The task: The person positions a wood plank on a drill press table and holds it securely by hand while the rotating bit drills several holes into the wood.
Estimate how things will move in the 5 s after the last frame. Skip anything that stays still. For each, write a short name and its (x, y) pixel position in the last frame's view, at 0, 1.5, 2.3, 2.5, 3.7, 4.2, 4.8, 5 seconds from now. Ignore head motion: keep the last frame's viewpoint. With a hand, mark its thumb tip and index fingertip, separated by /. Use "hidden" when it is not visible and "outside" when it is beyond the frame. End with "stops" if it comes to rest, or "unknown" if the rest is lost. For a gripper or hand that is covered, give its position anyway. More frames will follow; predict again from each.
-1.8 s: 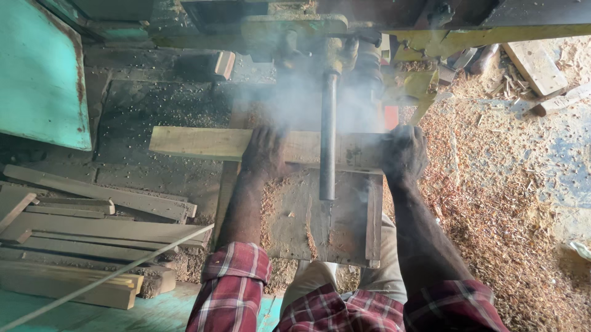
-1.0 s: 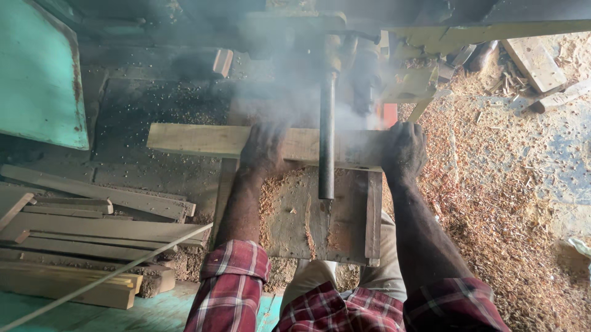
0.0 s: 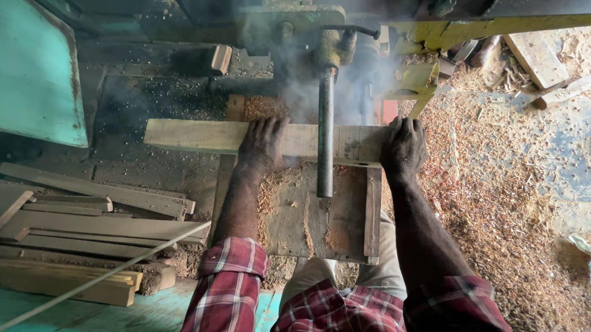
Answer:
long pale wood plank: (283, 141) (279, 140) (281, 140) (279, 140) (279, 138) (269, 130) (303, 175) (298, 155)
left hand: (300, 165)/(285, 116) (303, 164)/(282, 118) (301, 166)/(282, 115) (301, 166)/(280, 116) (301, 163)/(280, 112) (297, 159)/(280, 117) (296, 196)/(290, 157) (307, 187)/(292, 150)
right hand: (398, 119)/(399, 126) (389, 124)/(393, 127) (389, 124)/(393, 126) (390, 126)/(393, 122) (392, 111)/(393, 118) (389, 127)/(388, 130) (415, 175)/(409, 174) (415, 162)/(412, 152)

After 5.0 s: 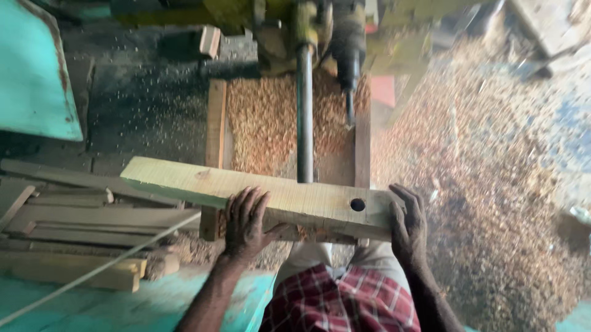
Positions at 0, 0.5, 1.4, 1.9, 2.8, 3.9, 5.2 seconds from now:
long pale wood plank: (272, 200) (272, 192) (278, 183) (277, 188) (267, 186) (270, 170) (262, 179)
left hand: (286, 227)/(264, 195) (247, 208)/(253, 162) (254, 204)/(250, 165) (258, 189)/(255, 149) (259, 183)/(256, 141) (274, 188)/(266, 136) (271, 201)/(252, 149)
right hand: (396, 207)/(394, 191) (391, 195)/(401, 172) (396, 168)/(395, 168) (430, 203)/(428, 195) (411, 223)/(419, 213) (398, 184)/(402, 186) (390, 170)/(391, 172)

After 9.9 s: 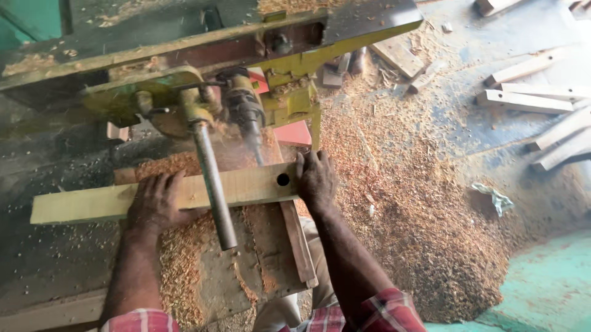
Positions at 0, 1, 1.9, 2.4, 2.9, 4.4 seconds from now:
left hand: (205, 216)/(180, 169) (204, 218)/(177, 171) (202, 212)/(172, 166) (201, 205)/(179, 157) (202, 211)/(178, 164) (204, 211)/(176, 164)

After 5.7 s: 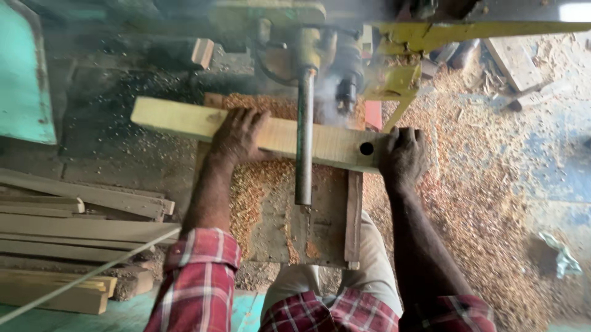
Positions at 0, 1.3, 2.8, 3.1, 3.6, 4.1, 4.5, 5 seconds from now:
long pale wood plank: (277, 136) (276, 138) (280, 141) (282, 140) (287, 144) (287, 144) (288, 145) (285, 134)
left hand: (278, 160)/(265, 108) (281, 163)/(265, 112) (283, 163)/(266, 113) (285, 161)/(267, 112) (285, 169)/(266, 120) (290, 167)/(268, 120) (289, 167)/(268, 120) (283, 159)/(271, 108)
right hand: (395, 129)/(398, 135) (398, 125)/(400, 134) (402, 123)/(405, 132) (402, 123)/(404, 132) (399, 117)/(402, 125) (403, 118)/(405, 125) (402, 117)/(402, 124) (404, 132)/(404, 138)

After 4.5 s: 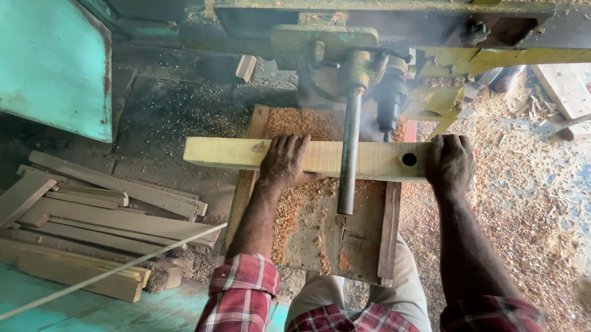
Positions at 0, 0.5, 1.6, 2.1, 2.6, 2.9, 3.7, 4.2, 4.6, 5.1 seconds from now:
right hand: (440, 137)/(440, 144) (442, 153)/(442, 158) (385, 123)/(389, 126) (373, 128)/(377, 130) (438, 146)/(441, 151) (438, 146)/(440, 152) (439, 147)/(440, 154) (439, 146)/(439, 153) (435, 143)/(438, 148) (438, 143)/(440, 148)

